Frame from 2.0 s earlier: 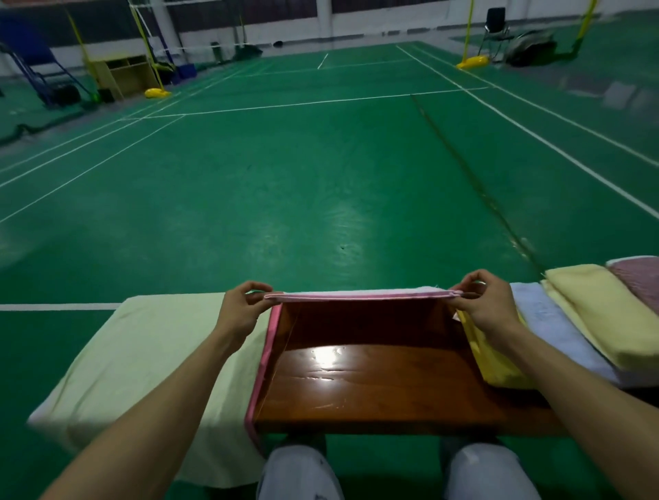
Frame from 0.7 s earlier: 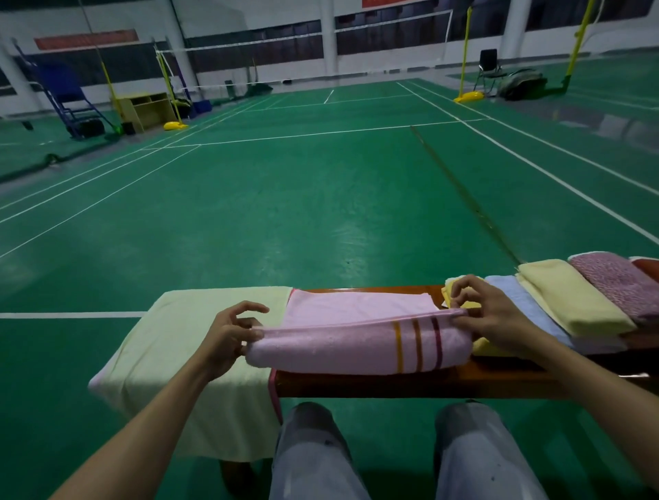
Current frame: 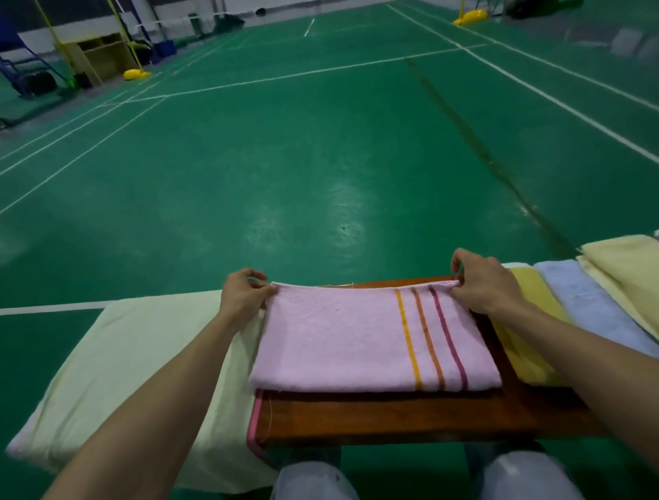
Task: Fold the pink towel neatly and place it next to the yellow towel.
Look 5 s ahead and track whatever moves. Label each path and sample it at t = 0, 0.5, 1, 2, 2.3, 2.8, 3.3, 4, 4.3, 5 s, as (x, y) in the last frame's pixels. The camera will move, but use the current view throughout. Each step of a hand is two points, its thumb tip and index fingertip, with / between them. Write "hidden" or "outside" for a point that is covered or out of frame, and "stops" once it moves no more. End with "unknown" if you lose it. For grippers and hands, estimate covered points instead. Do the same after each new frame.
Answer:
light pink striped towel: (369, 340) (374, 340) (389, 346) (403, 349) (385, 345) (335, 335) (311, 331) (320, 336) (358, 351) (392, 352)
left hand: (277, 289)/(265, 283) (324, 275)/(319, 267) (455, 267)/(450, 277) (445, 295)/(445, 271) (416, 279)/(419, 256) (326, 280)/(337, 264) (279, 294)/(284, 272) (323, 316)/(333, 296) (351, 360)/(347, 313) (376, 384)/(367, 303)
right hand: (445, 282)/(454, 271) (443, 307)/(455, 291) (434, 348)/(456, 322) (473, 358)/(509, 337) (471, 358)/(502, 339) (336, 365)/(361, 338) (245, 369)/(270, 342) (299, 333)/(339, 306) (359, 379)/(369, 301) (418, 396)/(411, 297)

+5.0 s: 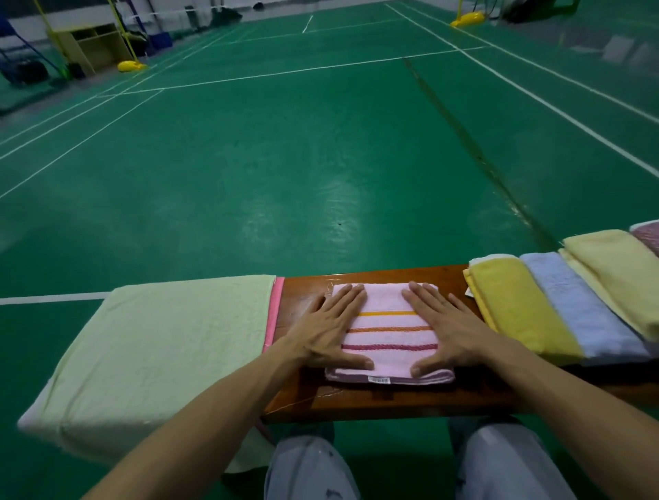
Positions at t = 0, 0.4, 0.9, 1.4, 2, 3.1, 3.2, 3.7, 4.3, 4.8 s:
light pink striped towel: (387, 334) (388, 334) (386, 333) (387, 324) (391, 348) (386, 362) (388, 363) (453, 341) (596, 281) (603, 292)
left hand: (372, 364)/(363, 289) (375, 334)/(365, 283) (351, 273)/(348, 282) (342, 275)/(336, 270) (346, 335)/(332, 320) (354, 364)/(354, 327) (358, 368)/(358, 333) (410, 326)/(402, 295) (562, 245)/(580, 232) (599, 264)/(604, 244)
right hand: (410, 372)/(406, 284) (402, 346)/(410, 278) (406, 282)/(426, 268) (420, 264)/(434, 262) (423, 332)/(444, 310) (409, 369)/(401, 332) (413, 375)/(405, 338) (488, 357)/(483, 323) (599, 307)/(629, 283) (611, 273)/(646, 257)

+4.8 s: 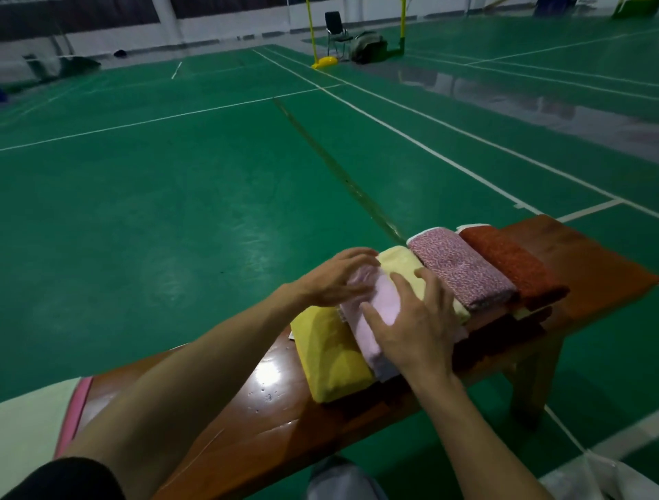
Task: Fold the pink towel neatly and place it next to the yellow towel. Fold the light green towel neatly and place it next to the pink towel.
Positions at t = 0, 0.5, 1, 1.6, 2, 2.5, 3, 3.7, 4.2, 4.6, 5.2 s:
light green towel: (31, 428) (31, 428) (31, 428) (31, 428) (31, 428) (31, 428) (31, 428) (31, 428) (31, 428) (31, 428) (22, 490)
left hand: (374, 285)/(380, 265) (364, 308)/(368, 270) (363, 313)/(364, 274) (362, 317)/(363, 273) (362, 316)/(363, 272) (364, 317)/(364, 273) (245, 337)/(242, 310) outside outside/(11, 471) stops
right hand: (363, 300)/(394, 275) (358, 321)/(390, 285) (353, 328)/(387, 292) (352, 328)/(387, 293) (351, 328)/(386, 292) (350, 325)/(386, 290) (253, 335)/(283, 307) outside/(18, 475) outside/(32, 457) outside/(30, 443) (13, 480)/(49, 441)

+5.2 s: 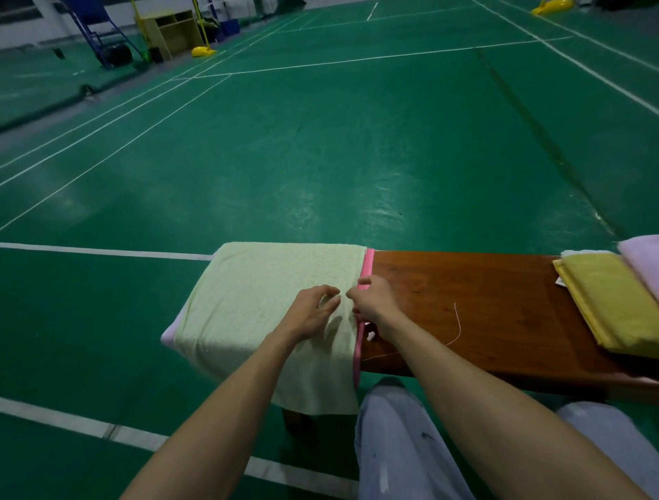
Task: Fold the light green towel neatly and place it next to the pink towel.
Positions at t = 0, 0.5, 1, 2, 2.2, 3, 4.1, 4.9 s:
light green towel: (270, 309) (267, 310) (269, 311) (359, 305) (391, 306) (407, 337) (393, 325) (389, 332)
left hand: (337, 296)/(337, 289) (336, 290)/(338, 284) (346, 282)/(347, 275) (489, 300)/(485, 281) (541, 302)/(534, 279) (493, 315)/(478, 304) (362, 289)/(361, 294) (291, 294)/(289, 297)
right hand: (348, 292)/(358, 280) (348, 300)/(358, 283) (360, 290)/(366, 272) (517, 293)/(530, 281) (570, 283)/(591, 276) (479, 304)/(488, 291) (453, 296)/(464, 290) (419, 278)/(419, 240)

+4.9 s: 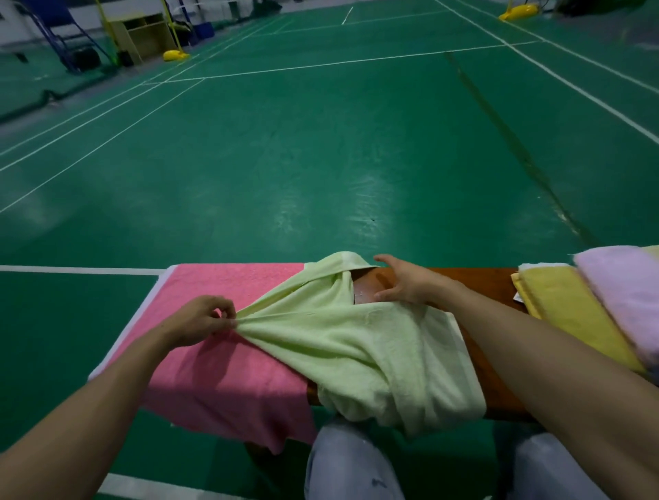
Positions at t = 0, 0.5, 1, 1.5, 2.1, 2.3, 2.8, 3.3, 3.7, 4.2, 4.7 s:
light green towel: (360, 345) (351, 339) (349, 339) (361, 341) (372, 340) (374, 340) (371, 340) (385, 350) (426, 360) (427, 343) (423, 312)
left hand: (234, 322)/(231, 327) (220, 330)/(216, 331) (222, 330)/(215, 331) (238, 324)/(229, 326) (261, 338)/(263, 317) (258, 320)/(259, 317) (249, 317)/(254, 309) (260, 313)/(261, 307) (297, 298)/(298, 298) (319, 263)/(318, 260) (330, 226)/(329, 226)
right hand: (373, 298)/(375, 256) (361, 302)/(354, 256) (367, 287)/(359, 281) (405, 316)/(404, 300) (432, 327)/(433, 303) (441, 328)/(439, 303) (448, 325)/(447, 317) (486, 297)/(479, 294) (569, 285)/(560, 274) (547, 246)/(541, 239) (501, 202)/(501, 203)

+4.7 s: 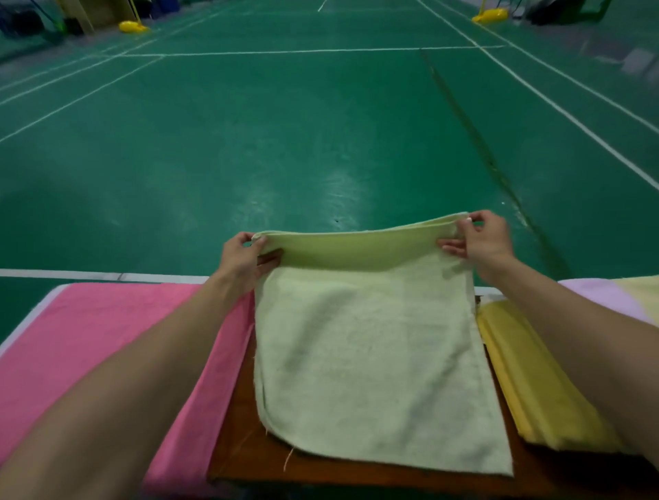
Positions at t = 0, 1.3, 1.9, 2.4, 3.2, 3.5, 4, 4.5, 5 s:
light green towel: (371, 345) (346, 291) (340, 341) (352, 408) (353, 363) (350, 363) (362, 373) stops
left hand: (266, 239)/(264, 239) (225, 296)/(226, 297) (176, 365)/(172, 378) (160, 403)/(155, 419) (234, 295)/(231, 299) (241, 297)/(238, 297) (362, 300)/(364, 300) (469, 304)/(465, 305) (489, 300)/(473, 302)
right hand: (462, 218)/(462, 219) (465, 287)/(466, 295) (537, 384)/(506, 364) (542, 413)/(525, 397) (455, 300)/(467, 301) (450, 304)/(464, 306) (411, 374)/(426, 338) (403, 384)/(440, 362) (402, 382)/(438, 350)

